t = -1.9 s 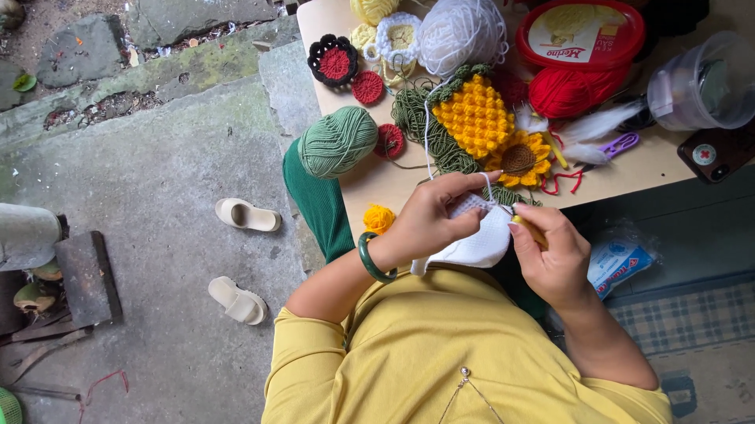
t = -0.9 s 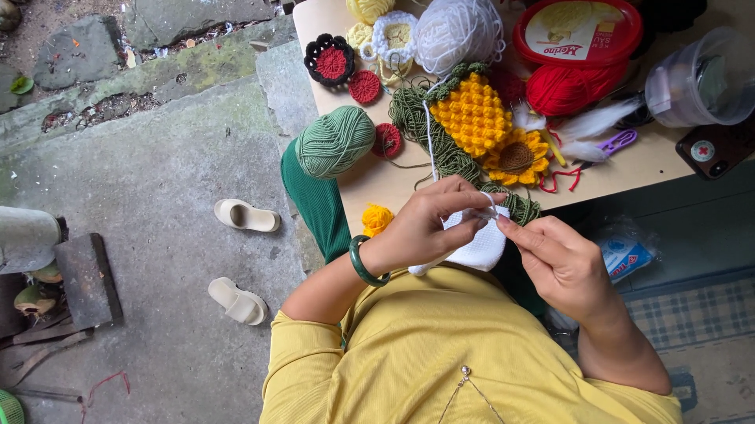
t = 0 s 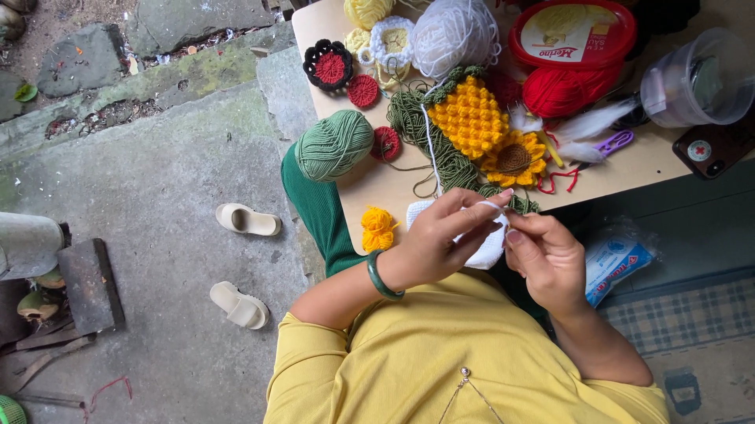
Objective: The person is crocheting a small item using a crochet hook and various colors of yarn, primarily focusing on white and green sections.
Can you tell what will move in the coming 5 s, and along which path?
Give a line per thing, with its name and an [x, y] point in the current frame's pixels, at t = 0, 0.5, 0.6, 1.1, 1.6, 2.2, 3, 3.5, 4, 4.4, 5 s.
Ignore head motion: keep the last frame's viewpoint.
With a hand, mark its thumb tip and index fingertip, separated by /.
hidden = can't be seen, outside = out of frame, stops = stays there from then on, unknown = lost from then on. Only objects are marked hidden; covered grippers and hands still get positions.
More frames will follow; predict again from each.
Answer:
yellow-handled crochet hook: [510, 228] [497, 215] [497, 215] [514, 234] [504, 219] [510, 216] [516, 233] [493, 215] stops
left hand: [495, 224]/[503, 208] [478, 218]/[490, 187] [476, 213]/[491, 188] [495, 217]/[508, 191] [471, 222]/[487, 192] [484, 224]/[499, 191] [488, 230]/[498, 202] [481, 217]/[491, 198] [477, 212]/[493, 204] [477, 207]/[493, 191] [477, 208]/[494, 188]
right hand: [513, 233]/[506, 213] [518, 228]/[496, 212] [516, 233]/[497, 215] [518, 225]/[508, 200] [510, 230]/[503, 220] [519, 225]/[512, 217] [521, 236]/[508, 211] [511, 233]/[492, 218] [509, 231]/[492, 215] [504, 228]/[491, 211] [504, 224]/[495, 207]

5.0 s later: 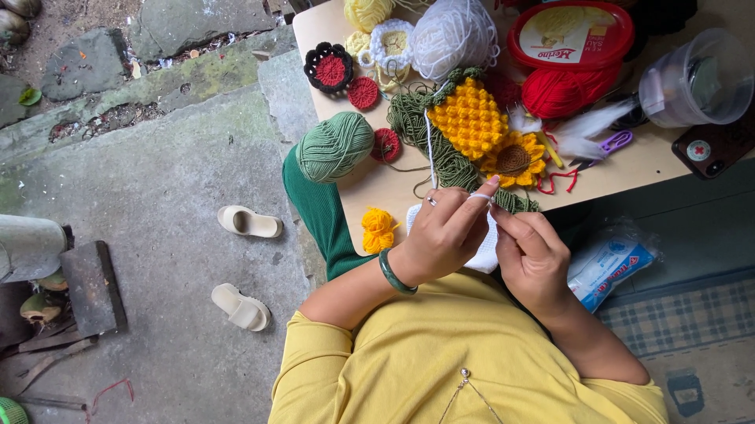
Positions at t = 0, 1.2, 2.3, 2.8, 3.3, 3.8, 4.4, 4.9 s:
white crochet piece: [484, 250] [475, 245] [478, 247] [466, 243] [466, 245] [473, 249] [480, 248] [484, 248]
yellow-handled crochet hook: [494, 212] [512, 226] [512, 223] [523, 220] [517, 233] [505, 221] [499, 215] [502, 212]
left hand: [477, 208]/[493, 188] [482, 211]/[493, 185] [487, 206]/[516, 176] [485, 209]/[496, 172] [479, 218]/[497, 197] [490, 222]/[502, 201] [482, 216]/[499, 202] [489, 211]/[504, 186]
right hand: [503, 223]/[494, 207] [514, 228]/[501, 202] [519, 219]/[512, 194] [508, 209]/[514, 192] [521, 237]/[510, 212] [513, 236]/[502, 220] [523, 233]/[499, 218] [509, 225]/[499, 207]

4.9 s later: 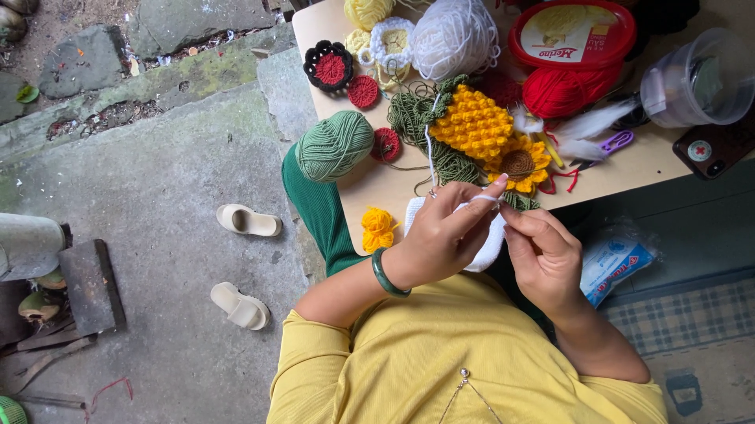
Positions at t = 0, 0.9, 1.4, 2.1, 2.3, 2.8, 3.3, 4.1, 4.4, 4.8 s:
white crochet piece: [485, 247] [473, 242] [476, 247] [464, 241] [460, 241] [461, 243] [466, 241] [460, 245] [466, 245] [466, 244]
yellow-handled crochet hook: [503, 212] [515, 227] [512, 223] [508, 214] [502, 220] [514, 224] [520, 210] [503, 208] [495, 203] [483, 197]
left hand: [490, 210]/[505, 186] [484, 208]/[497, 182] [501, 217]/[513, 177] [473, 204]/[490, 180] [470, 212]/[495, 199] [479, 212]/[501, 197] [479, 215]/[489, 150] [476, 211]/[483, 194] [478, 205]/[480, 145] [468, 198]/[474, 160]
right hand: [509, 224]/[500, 206] [518, 228]/[502, 206] [518, 225]/[508, 205] [507, 217]/[503, 209] [511, 230]/[506, 226] [517, 226]/[513, 200] [522, 211]/[512, 184] [517, 224]/[502, 205] [525, 218]/[496, 204] [506, 211]/[488, 197]

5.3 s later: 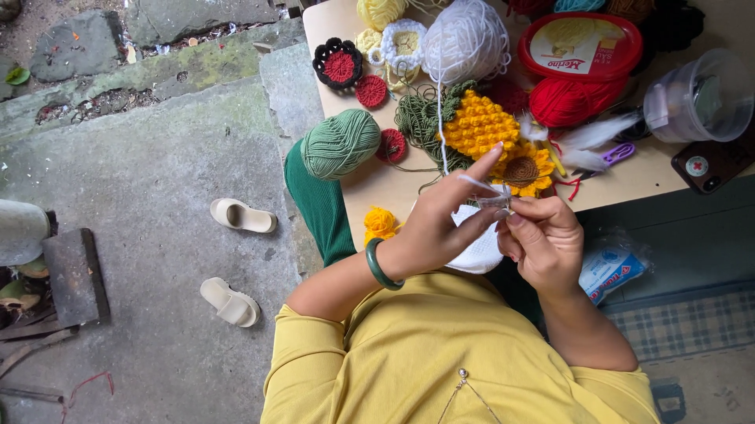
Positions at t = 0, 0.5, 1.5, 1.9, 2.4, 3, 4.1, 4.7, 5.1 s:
yellow-handled crochet hook: [510, 214] [492, 206] [513, 225] [508, 220] [518, 233] [499, 216] [503, 215] [505, 222] [509, 220]
left hand: [507, 207]/[506, 155] [470, 208]/[497, 157] [497, 211]/[515, 176] [479, 215]/[493, 195] [491, 226]/[508, 204] [486, 218]/[498, 207] [490, 206]/[510, 177] [498, 217]/[505, 194] [504, 213]/[507, 186]
right hand: [515, 216]/[510, 203] [518, 222]/[494, 205] [520, 219]/[517, 203] [508, 226]/[509, 215] [522, 236]/[511, 210] [524, 235]/[503, 219] [511, 222]/[502, 205] [507, 222]/[506, 209] [511, 227]/[509, 205]

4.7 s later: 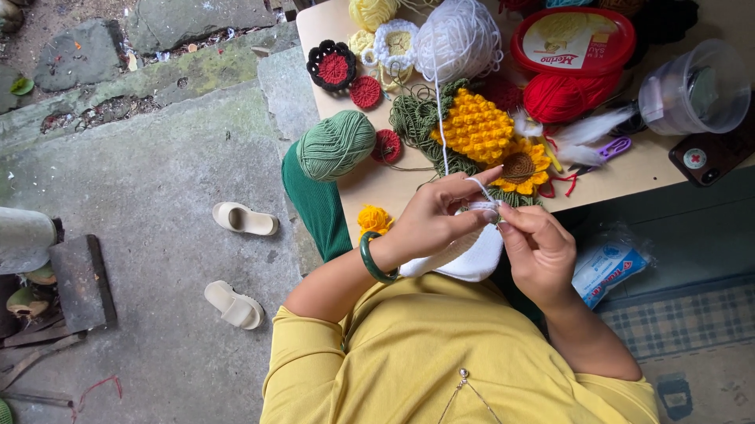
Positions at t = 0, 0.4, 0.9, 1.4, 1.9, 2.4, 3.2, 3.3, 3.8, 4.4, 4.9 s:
white crochet piece: [472, 254] [474, 254] [474, 254] [472, 253] [473, 253] [474, 253] [475, 253] [475, 253] [475, 253] [472, 254] [456, 251]
left hand: [492, 216]/[499, 193] [498, 211]/[499, 185] [494, 206]/[499, 174] [491, 203]/[490, 157] [494, 209]/[494, 171] [498, 210]/[496, 188] [492, 212]/[493, 207] [493, 211]/[493, 206] [494, 208]/[496, 188] [492, 211]/[493, 185] [470, 195]/[485, 184]

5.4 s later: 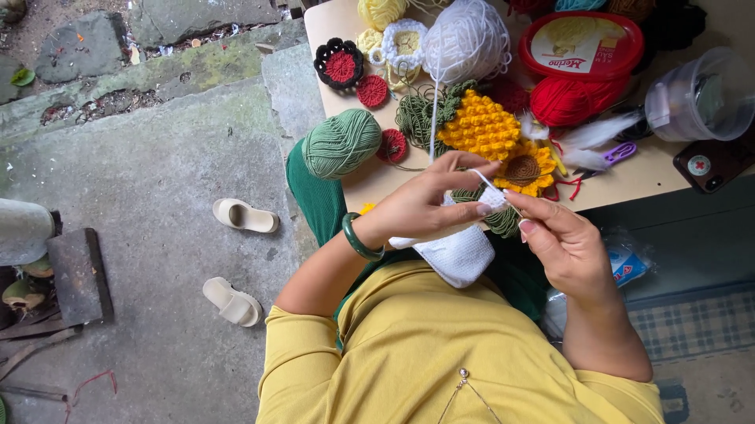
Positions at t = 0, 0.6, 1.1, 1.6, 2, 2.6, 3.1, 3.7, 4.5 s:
white crochet piece: [460, 252] [463, 258] [463, 253] [463, 257] [466, 260] [474, 258] [476, 260] [470, 255] [466, 251]
yellow-handled crochet hook: [523, 220] [517, 213] [515, 208] [523, 223] [520, 231] [498, 215] [500, 214] [493, 207] [528, 227]
left hand: [487, 211]/[499, 172] [507, 204]/[512, 184] [483, 196]/[498, 176] [496, 211]/[513, 191] [493, 221]/[513, 190] [484, 212]/[501, 201] [492, 211]/[504, 201] [483, 213]/[494, 197] [486, 225]/[503, 160]
right hand: [523, 222]/[510, 195] [522, 207]/[518, 190] [514, 210]/[516, 198] [524, 225]/[517, 194] [520, 234]/[513, 210] [523, 230]/[501, 217] [509, 227]/[501, 213] [514, 221]/[500, 206] [531, 228]/[521, 204]

